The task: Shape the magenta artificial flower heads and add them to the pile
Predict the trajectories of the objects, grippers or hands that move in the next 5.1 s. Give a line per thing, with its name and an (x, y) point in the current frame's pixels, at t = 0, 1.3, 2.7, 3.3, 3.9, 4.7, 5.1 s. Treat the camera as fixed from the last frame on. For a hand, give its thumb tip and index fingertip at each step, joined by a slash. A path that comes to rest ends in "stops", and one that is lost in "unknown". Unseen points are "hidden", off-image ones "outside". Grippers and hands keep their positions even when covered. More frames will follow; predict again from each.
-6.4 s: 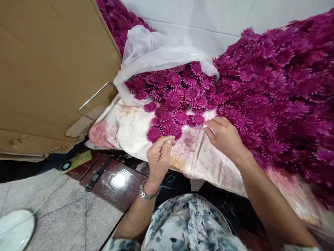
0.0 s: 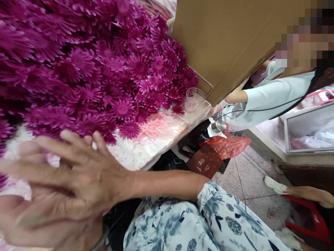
magenta artificial flower head: hidden (90, 157) (85, 165) (72, 170) (24, 158) outside outside

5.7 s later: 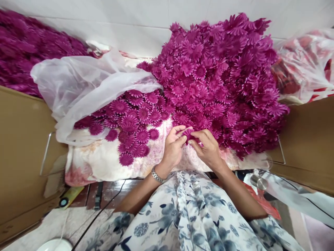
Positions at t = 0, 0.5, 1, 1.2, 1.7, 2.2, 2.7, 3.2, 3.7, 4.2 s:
magenta artificial flower head: (188, 134) (196, 136) (200, 136) (194, 134) (190, 133) (186, 131) (183, 130) (186, 133) (183, 130) (181, 131)
left hand: (189, 137)/(184, 129) (194, 127)/(197, 126) (198, 130)/(196, 130) (194, 132)/(192, 131) (194, 136)/(192, 139) (185, 130)/(183, 133) (184, 131)/(183, 133) (184, 131)/(182, 137) (185, 129)/(184, 133) (180, 127)/(180, 131)
right hand: (192, 140)/(192, 137) (190, 139)/(187, 134) (202, 135)/(200, 130) (196, 137)/(198, 133) (196, 133)/(194, 135) (199, 125)/(200, 121) (211, 114)/(214, 108) (202, 117)/(200, 118) (184, 131)/(184, 132) (186, 129)/(188, 124)

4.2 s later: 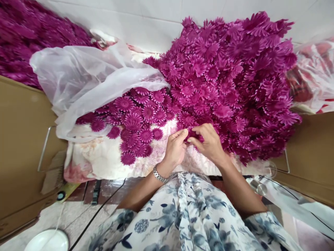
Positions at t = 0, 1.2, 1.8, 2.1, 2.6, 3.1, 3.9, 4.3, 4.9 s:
left hand: (190, 131)/(189, 135) (190, 128)/(188, 133) (194, 131)/(192, 133) (193, 129)/(191, 133) (190, 129)/(188, 134) (193, 132)/(191, 132) (190, 131)/(188, 134) (193, 134)/(192, 135) (197, 135)/(196, 137)
right hand: (195, 133)/(197, 128) (220, 119)/(222, 114) (219, 114)/(218, 110) (191, 133)/(194, 134) (205, 124)/(207, 118) (223, 114)/(225, 110) (222, 110)/(222, 109) (191, 133)/(193, 136) (195, 135)/(198, 137)

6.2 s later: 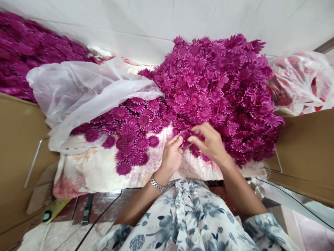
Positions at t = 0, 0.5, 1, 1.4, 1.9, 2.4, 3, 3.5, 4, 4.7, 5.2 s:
left hand: (185, 138)/(183, 138) (183, 139)/(181, 140) (184, 140)/(182, 142) (184, 137)/(182, 139) (187, 138)/(188, 138) (184, 137)/(183, 141) (190, 141)/(189, 143) (185, 139)/(184, 138) (186, 140)/(183, 141) (187, 140)/(185, 141) (180, 136)/(177, 139)
right hand: (195, 131)/(196, 128) (210, 115)/(213, 109) (195, 129)/(194, 132) (189, 135)/(190, 134) (195, 136)/(193, 139) (198, 132)/(198, 137) (189, 140)/(190, 143) (187, 140)/(188, 140) (191, 138)/(190, 141) (188, 139)/(189, 142) (201, 131)/(206, 127)

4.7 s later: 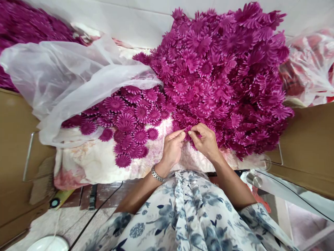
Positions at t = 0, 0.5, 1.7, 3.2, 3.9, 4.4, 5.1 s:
magenta artificial flower head: (187, 132) (181, 130) (185, 133) (185, 137) stops
left hand: (188, 133)/(186, 134) (181, 129)/(177, 132) (185, 134)/(183, 132) (184, 129)/(178, 141) (185, 130)/(184, 132) (188, 136)/(184, 133) (186, 136)/(182, 138)
right hand: (189, 132)/(189, 136) (203, 124)/(208, 119) (188, 132)/(188, 129) (189, 130)/(192, 132) (185, 134)/(186, 135) (189, 130)/(194, 141) (192, 130)/(197, 141)

